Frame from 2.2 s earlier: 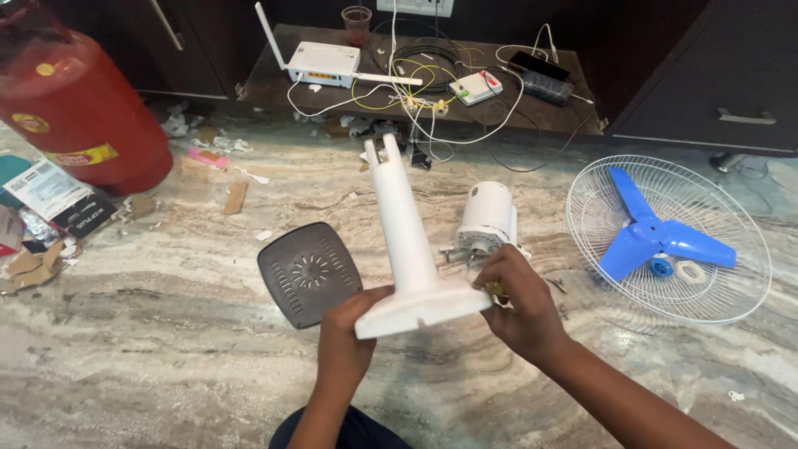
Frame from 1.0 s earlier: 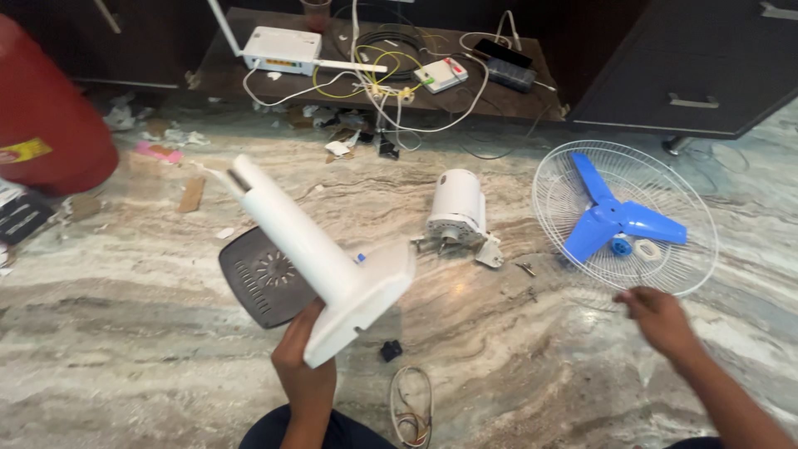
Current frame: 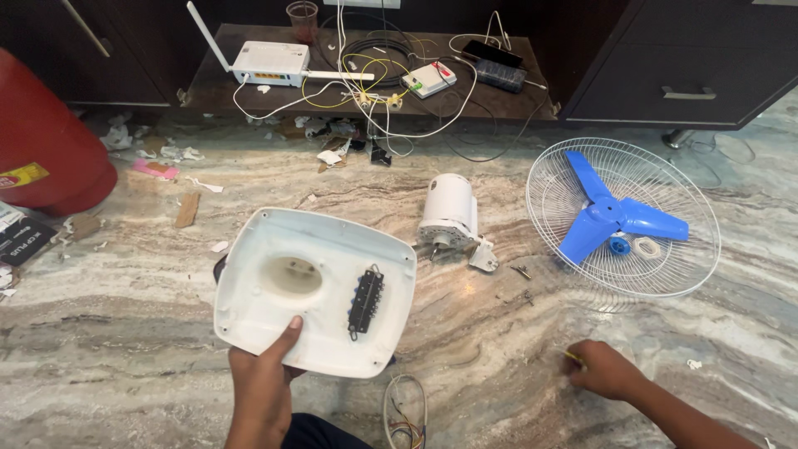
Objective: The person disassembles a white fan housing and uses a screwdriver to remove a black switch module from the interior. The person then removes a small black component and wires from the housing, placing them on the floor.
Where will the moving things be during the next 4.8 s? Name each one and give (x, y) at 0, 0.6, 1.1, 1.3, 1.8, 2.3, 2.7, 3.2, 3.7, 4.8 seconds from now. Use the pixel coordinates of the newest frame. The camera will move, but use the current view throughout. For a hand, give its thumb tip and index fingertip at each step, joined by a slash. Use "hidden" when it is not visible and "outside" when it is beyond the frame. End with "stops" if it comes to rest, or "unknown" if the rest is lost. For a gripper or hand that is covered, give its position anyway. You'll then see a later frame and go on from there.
white fan base housing: (315, 293) (310, 313) (321, 317) (337, 320) (355, 345) (342, 352) (343, 349) (337, 377) (357, 435) (357, 435)
yellow-handled screwdriver: (574, 358) (531, 324) (487, 290) (559, 208) (425, 220) (416, 268) (410, 301) (404, 337) (432, 345) hidden
small black component with attached wires: (394, 372) (392, 392) (437, 282) (490, 196) (228, 249) (184, 382) (232, 353) (234, 430) (329, 425) (335, 441)
left hand: (297, 323)/(279, 305) (298, 338)/(283, 318) (283, 331)/(295, 318) (295, 329)/(313, 321) (312, 337)/(334, 338) (327, 346)/(333, 340) (315, 347)/(322, 334) (316, 375)/(331, 365) (307, 374)/(265, 337) (328, 421)/(349, 386)
right hand: (566, 372)/(567, 368) (392, 365)/(392, 346) (454, 295)/(461, 294) (514, 213)/(523, 209) (377, 232)/(390, 211) (345, 334)/(351, 307) (337, 323)/(335, 305) (376, 358)/(368, 332) (397, 367)/(387, 342) (379, 405)/(380, 378)

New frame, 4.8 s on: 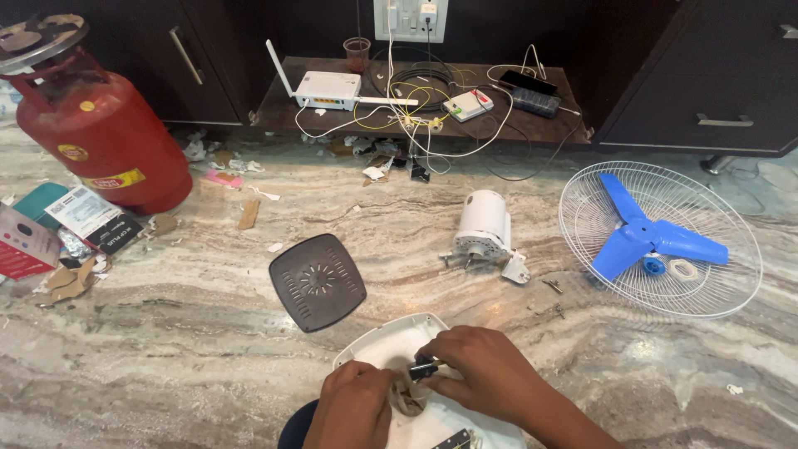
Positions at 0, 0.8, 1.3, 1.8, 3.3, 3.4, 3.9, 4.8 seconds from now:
white fan base housing: (418, 393) (440, 403) (446, 408) (444, 410) (439, 422) stops
yellow-handled screwdriver: hidden (482, 349) (492, 365) (488, 370) (490, 362) (488, 364) (493, 358) (506, 396)
small black component with attached wires: (421, 370) (425, 376) (416, 388) (430, 401) (436, 411) (435, 411) (435, 414) (446, 429)
left hand: (381, 404)/(399, 376) (426, 396)/(415, 359) (426, 401)/(417, 359) (428, 422)/(441, 398) (441, 431)/(446, 399) (440, 432)/(446, 400) (439, 435)/(441, 406) outside/(455, 423)
right hand: (429, 387)/(429, 365) (453, 358)/(459, 336) (466, 373)/(465, 344) (464, 376)/(464, 349) (469, 347)/(459, 328) (464, 352)/(456, 333) (461, 362)/(467, 367) (478, 418)/(472, 409)

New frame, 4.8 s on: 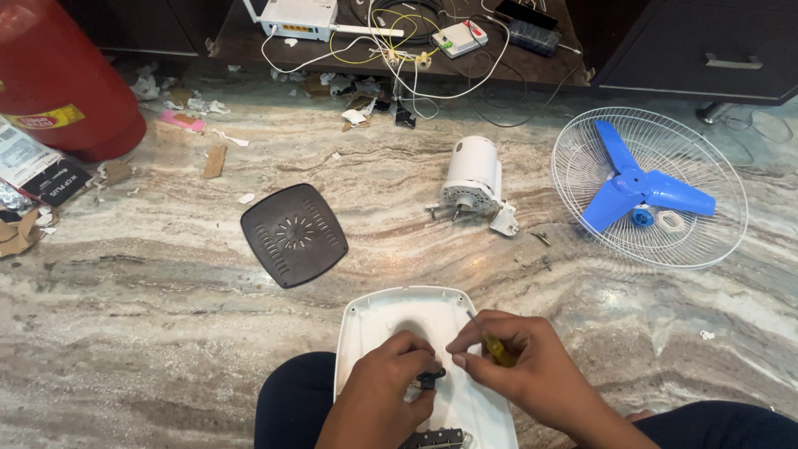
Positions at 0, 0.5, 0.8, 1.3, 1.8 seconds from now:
yellow-handled screwdriver: (491, 343) (481, 364) (491, 365) (496, 358) (502, 346)
small black component with attached wires: (428, 377) (429, 373) (438, 377) (446, 382) (440, 371)
left hand: (432, 403)/(437, 371) (436, 403)/(437, 348) (443, 406)/(446, 342) (445, 407)/(453, 342) (446, 397)/(444, 361)
right hand: (461, 366)/(456, 356) (463, 388)/(454, 370) (465, 388)/(460, 377) (467, 387)/(468, 373) (472, 368)/(463, 338)

